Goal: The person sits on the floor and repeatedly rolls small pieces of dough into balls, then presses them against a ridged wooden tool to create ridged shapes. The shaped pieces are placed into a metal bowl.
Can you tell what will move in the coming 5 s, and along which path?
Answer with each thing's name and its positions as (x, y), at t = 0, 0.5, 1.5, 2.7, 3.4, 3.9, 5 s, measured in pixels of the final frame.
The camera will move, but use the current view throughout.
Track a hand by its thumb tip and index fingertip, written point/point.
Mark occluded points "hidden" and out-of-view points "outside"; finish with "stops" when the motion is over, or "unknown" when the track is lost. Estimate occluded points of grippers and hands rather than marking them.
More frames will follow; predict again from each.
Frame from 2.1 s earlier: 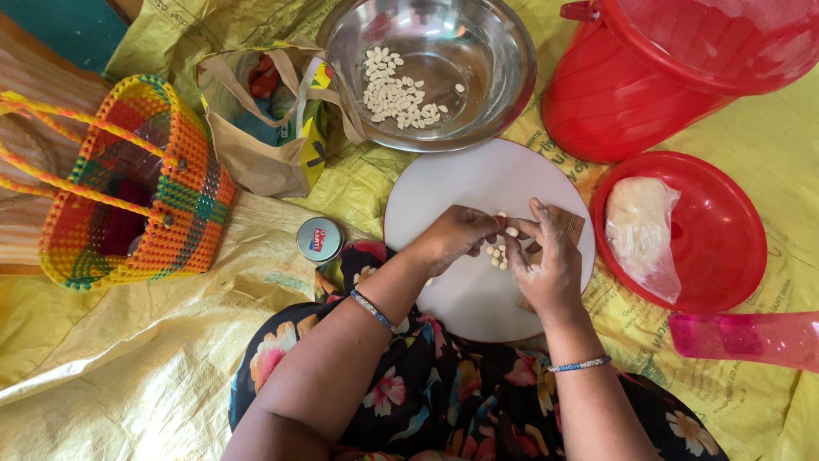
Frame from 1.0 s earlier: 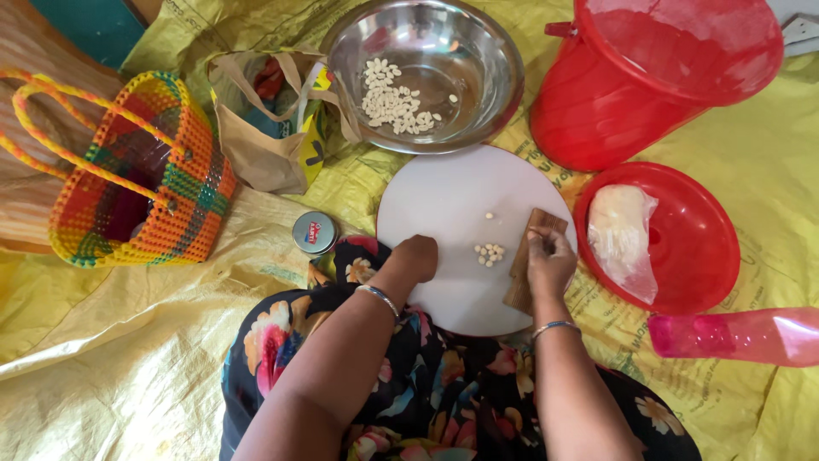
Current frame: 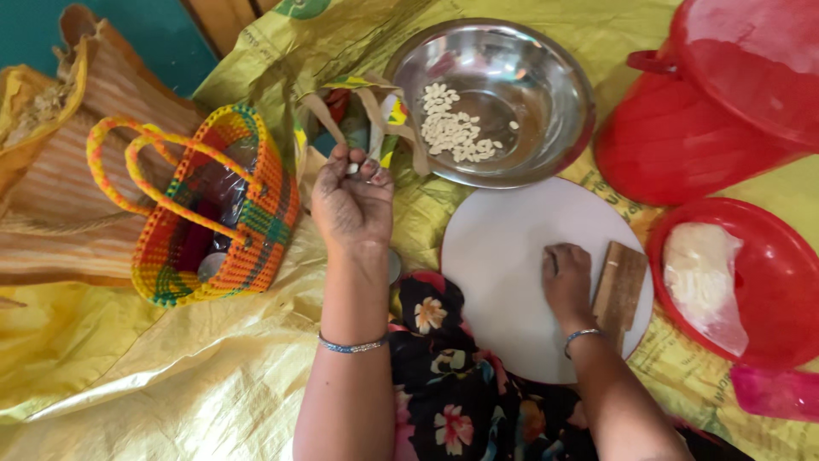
plastic bag of dough: (703, 282) (703, 282) (694, 269) (699, 263) (699, 264) (707, 260) (743, 283)
left hand: (338, 160)/(341, 152) (326, 150)/(325, 137) (335, 143)/(343, 132) (348, 158)/(362, 156) (361, 162)/(373, 157) (471, 210)/(479, 185) (608, 309)/(608, 297)
right hand: (545, 255)/(547, 248) (603, 249)/(608, 234) (742, 313)/(739, 309) (676, 290)/(696, 284) (679, 294)/(696, 293) (694, 275)/(693, 263) (620, 302)/(619, 288)

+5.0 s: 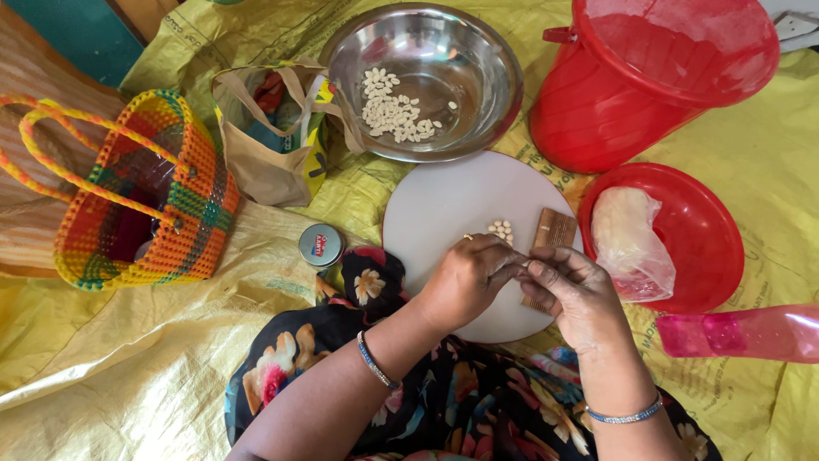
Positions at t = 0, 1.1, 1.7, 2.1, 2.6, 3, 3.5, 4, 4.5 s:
small piece of dough: hidden (532, 267) (538, 275) (538, 273) (539, 270) (545, 290) (536, 276) (528, 284) (529, 269)
left hand: (520, 270)/(519, 259) (526, 268)/(528, 264) (524, 283)/(540, 262) (520, 281)/(539, 264) (524, 282)/(538, 261) (537, 294)/(547, 284) (535, 282)/(542, 274) (519, 291)/(523, 284) (478, 229)/(520, 253)
right hand: (540, 267)/(539, 255) (541, 276)/(544, 270) (553, 281)/(549, 268) (545, 282)/(545, 268) (555, 275)/(547, 267) (556, 289)/(560, 272) (550, 292)/(551, 267) (536, 291)/(535, 275) (527, 275)/(530, 265)

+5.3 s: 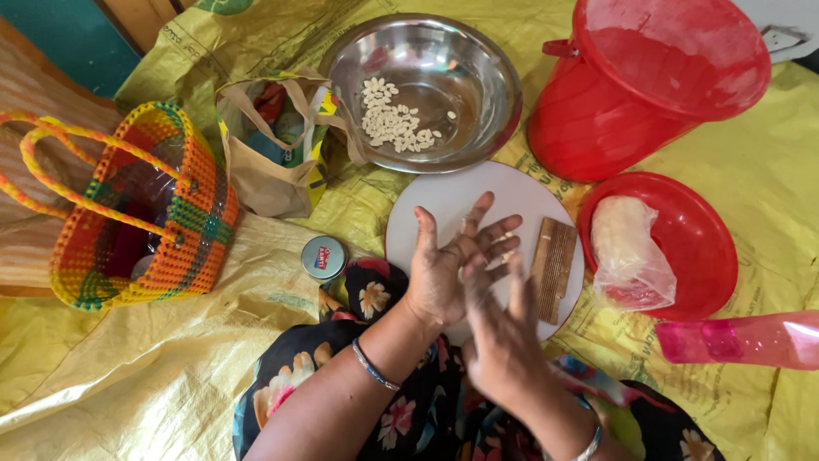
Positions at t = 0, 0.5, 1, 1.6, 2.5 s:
left hand: (410, 212)/(492, 197) (426, 217)/(502, 208) (406, 207)/(488, 191) (433, 213)/(470, 216) (430, 200)/(469, 209)
right hand: (471, 336)/(471, 268) (478, 317)/(468, 257) (477, 332)/(471, 261) (470, 316)/(476, 311) (475, 297)/(483, 277)

